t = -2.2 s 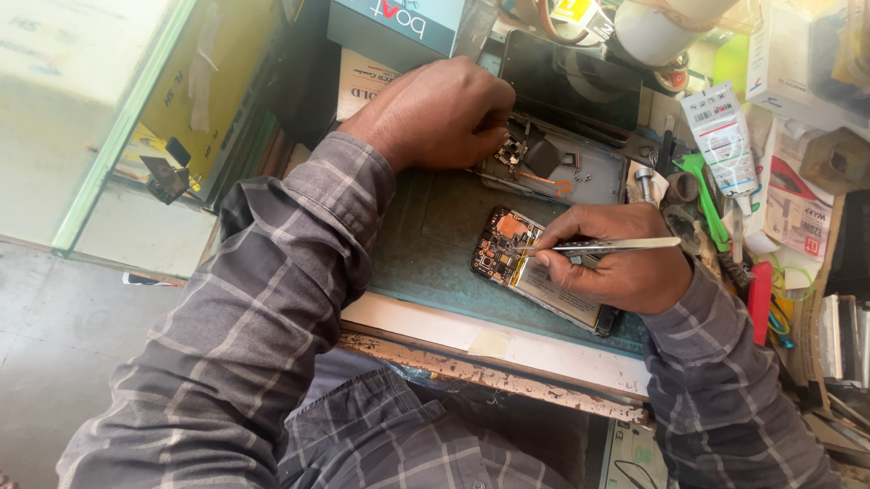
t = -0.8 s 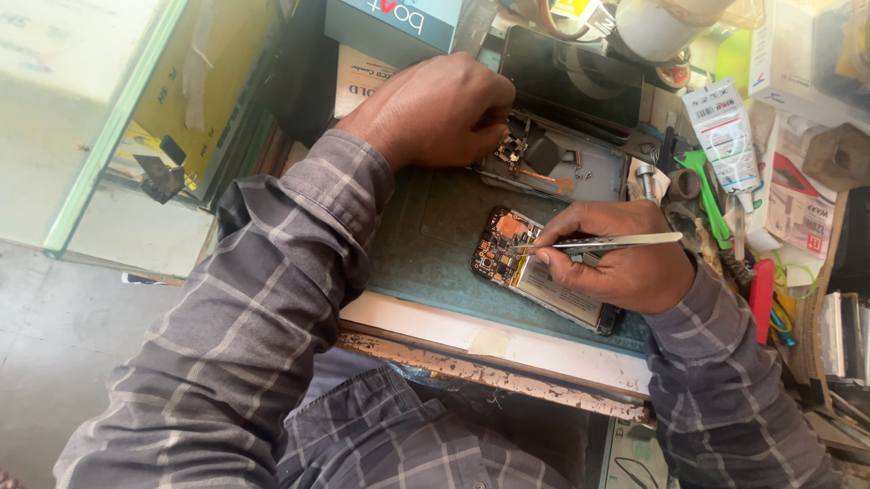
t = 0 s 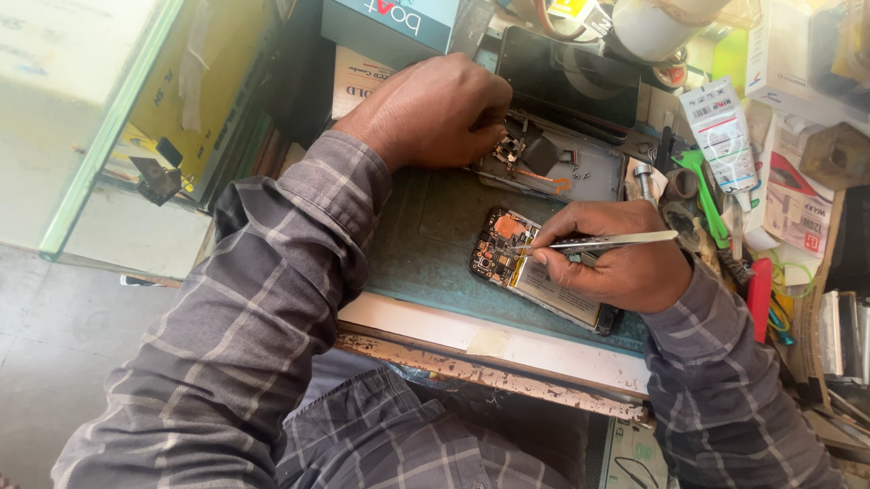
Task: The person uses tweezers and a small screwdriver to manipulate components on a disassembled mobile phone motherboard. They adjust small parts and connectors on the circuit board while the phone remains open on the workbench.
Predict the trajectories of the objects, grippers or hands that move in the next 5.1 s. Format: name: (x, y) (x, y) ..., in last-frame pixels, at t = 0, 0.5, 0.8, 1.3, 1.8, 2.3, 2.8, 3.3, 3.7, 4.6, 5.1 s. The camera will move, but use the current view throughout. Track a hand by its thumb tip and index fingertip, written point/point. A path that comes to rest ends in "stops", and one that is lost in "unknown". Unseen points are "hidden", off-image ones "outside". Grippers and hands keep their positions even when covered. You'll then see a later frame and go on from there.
metal tweezers: (598, 242) (598, 245) (604, 242) (724, 135) (659, 169) stops
small silver screwdriver: (647, 192) (647, 192) (647, 192) (647, 192) (647, 192) (663, 199) hidden (542, 223) stops
right hand: (541, 259)/(545, 244) (542, 260)/(543, 246) (548, 261)/(548, 248) (685, 161)/(721, 87) (656, 192)/(668, 181) (663, 210)/(679, 208) (642, 184)/(652, 146) (565, 227)/(564, 203) (550, 236)/(548, 205) (552, 229)/(552, 209) (553, 228)/(554, 209)

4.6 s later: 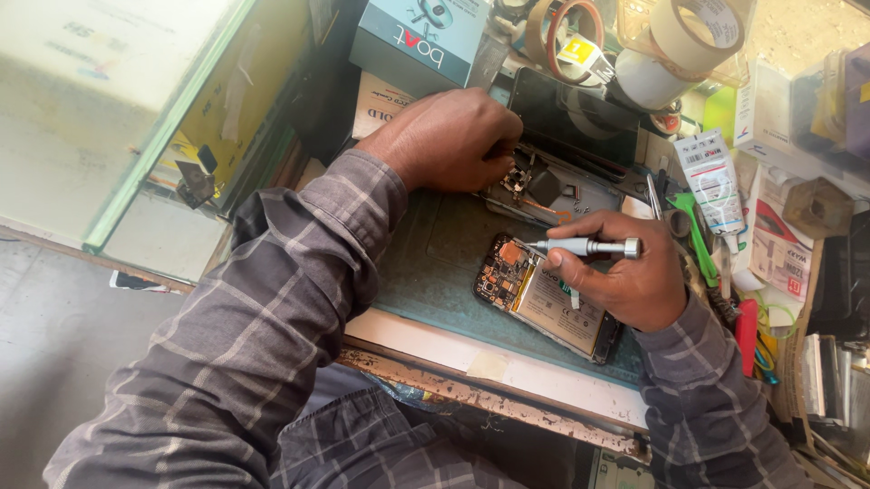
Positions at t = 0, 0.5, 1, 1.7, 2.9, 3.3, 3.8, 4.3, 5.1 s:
small silver screwdriver: (579, 246) (582, 246) (582, 249) (599, 243) (587, 243) (585, 244) (583, 244) (595, 245) (602, 247)
right hand: (556, 257)/(555, 238) (557, 256)/(558, 238) (555, 258)/(557, 241) (563, 255)/(563, 241) (555, 255)/(557, 239) (555, 255)/(555, 237) (555, 256)/(555, 239) (564, 254)/(565, 243) (567, 256)/(571, 247)

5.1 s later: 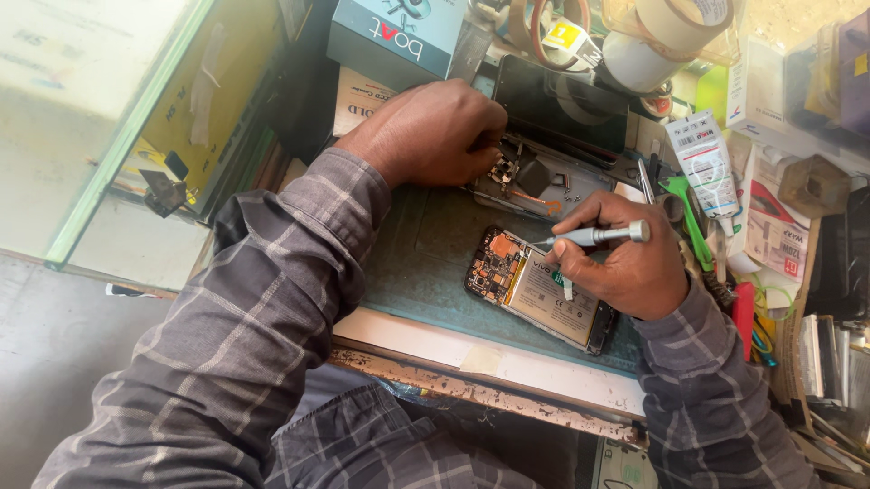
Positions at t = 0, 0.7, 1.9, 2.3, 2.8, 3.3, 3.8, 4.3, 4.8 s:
small silver screwdriver: (589, 236) (562, 239) (525, 176) (539, 193) (526, 209) (523, 213) (516, 236) stops
left hand: (487, 154)/(471, 147) (489, 155)/(471, 145) (446, 299)/(413, 289) stops
right hand: (559, 246)/(563, 236) (539, 251)/(537, 227) (511, 207)/(509, 179) (523, 223)/(567, 126) (510, 235)/(541, 161) (508, 240)/(537, 166) (502, 263)/(512, 208) (508, 259)/(516, 206) (515, 240)/(528, 182)

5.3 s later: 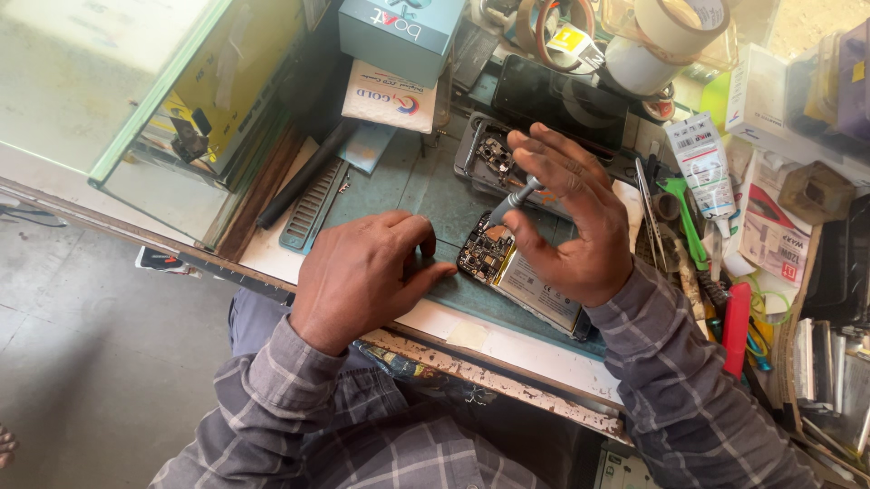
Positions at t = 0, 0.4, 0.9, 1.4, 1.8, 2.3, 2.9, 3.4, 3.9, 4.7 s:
right hand: (529, 210)/(523, 153) (539, 205)/(524, 151) (535, 209)/(525, 150) (538, 206)/(524, 148) (548, 206)/(523, 148) (497, 232)/(511, 160) (510, 227)/(516, 164) (497, 230)/(507, 166) (506, 223)/(509, 168) (509, 220)/(521, 151)

